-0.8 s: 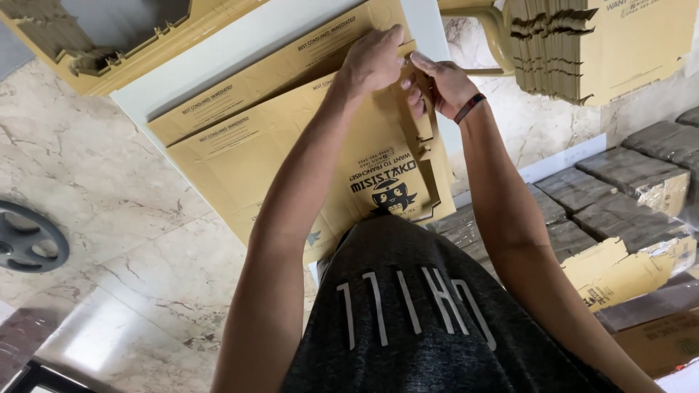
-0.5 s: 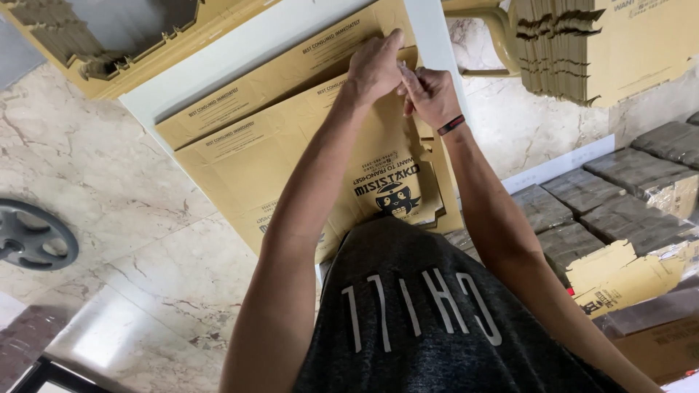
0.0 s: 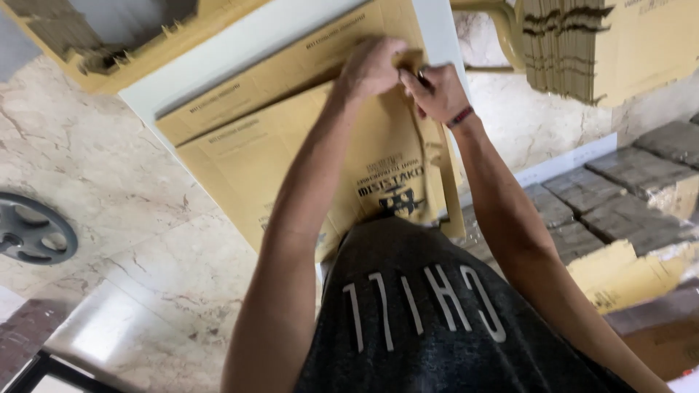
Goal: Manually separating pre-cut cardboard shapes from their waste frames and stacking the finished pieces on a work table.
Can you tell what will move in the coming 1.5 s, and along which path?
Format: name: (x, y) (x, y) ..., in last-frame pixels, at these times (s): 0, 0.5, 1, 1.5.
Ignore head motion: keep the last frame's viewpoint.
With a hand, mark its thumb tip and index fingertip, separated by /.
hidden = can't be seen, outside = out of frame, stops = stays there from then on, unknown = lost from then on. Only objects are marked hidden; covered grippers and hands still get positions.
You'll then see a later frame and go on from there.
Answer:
printed pre-cut cardboard sheet: (324, 166) (324, 169) (321, 171) (332, 194)
left hand: (399, 70)/(404, 64) (409, 76)/(402, 67) (350, 157)/(375, 103) (365, 155)/(378, 111)
right hand: (403, 73)/(407, 94) (402, 72)/(403, 97) (392, 59)/(399, 79) (377, 103)/(380, 114)

